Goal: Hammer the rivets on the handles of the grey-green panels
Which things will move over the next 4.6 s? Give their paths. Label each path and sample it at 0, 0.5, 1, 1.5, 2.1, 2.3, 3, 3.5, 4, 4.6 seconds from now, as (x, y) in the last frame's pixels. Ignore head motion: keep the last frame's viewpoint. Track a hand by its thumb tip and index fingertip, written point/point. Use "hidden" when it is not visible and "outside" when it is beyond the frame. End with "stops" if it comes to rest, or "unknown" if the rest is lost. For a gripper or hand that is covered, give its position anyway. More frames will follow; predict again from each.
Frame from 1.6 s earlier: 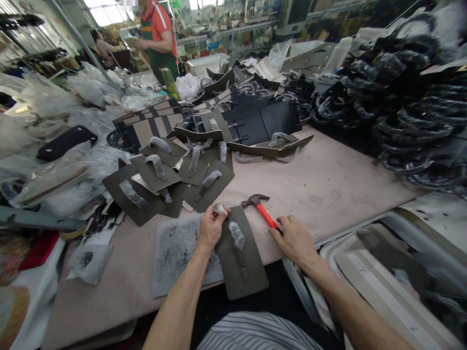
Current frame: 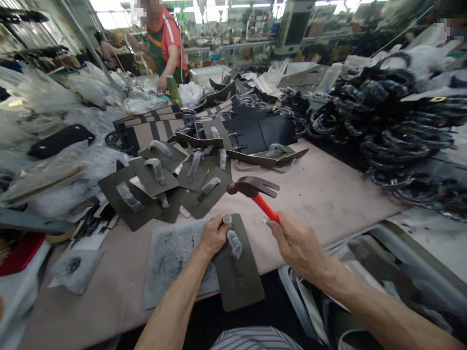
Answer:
red and black claw hammer: (270, 213) (274, 220) (278, 226) (278, 226) (278, 226) (278, 226) (276, 230) (271, 223) (281, 216) (266, 223)
metal rivet punch: (226, 221) (221, 214) (215, 206) (179, 218) (215, 216) (221, 216) (224, 219) (226, 225) (227, 221) (225, 220)
grey-green panel with wrapped handle: (237, 262) (240, 260) (243, 259) (224, 221) (235, 262) stops

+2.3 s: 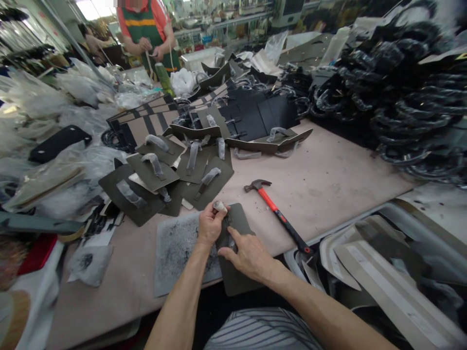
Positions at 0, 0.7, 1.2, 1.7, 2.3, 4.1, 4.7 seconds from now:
red and black claw hammer: (278, 214) (276, 216) (269, 210) (279, 202) (266, 210) (274, 219) (274, 219)
metal rivet punch: (219, 207) (223, 210) (225, 215) (226, 211) (224, 211) (198, 211) (189, 211)
grey-green panel with wrapped handle: (293, 140) (293, 140) (293, 140) (293, 140) (293, 140) (272, 146) (240, 245)
left hand: (225, 209)/(223, 205) (228, 214)/(230, 211) (228, 216)/(232, 214) (229, 216)/(232, 212) (230, 215)/(229, 210) (205, 212)/(200, 209) (198, 210)/(193, 207)
right hand: (221, 251)/(228, 229) (271, 218)/(271, 220) (275, 216)/(284, 224) (276, 219)/(281, 228) (251, 227)/(255, 216) (291, 147)/(290, 148) (247, 236)/(245, 238)

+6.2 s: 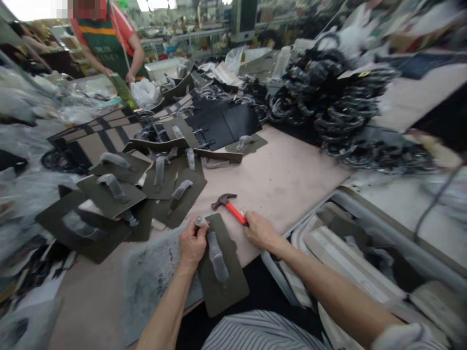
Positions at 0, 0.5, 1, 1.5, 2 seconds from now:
red and black claw hammer: (244, 222) (243, 219) (240, 216) (235, 227) (237, 218)

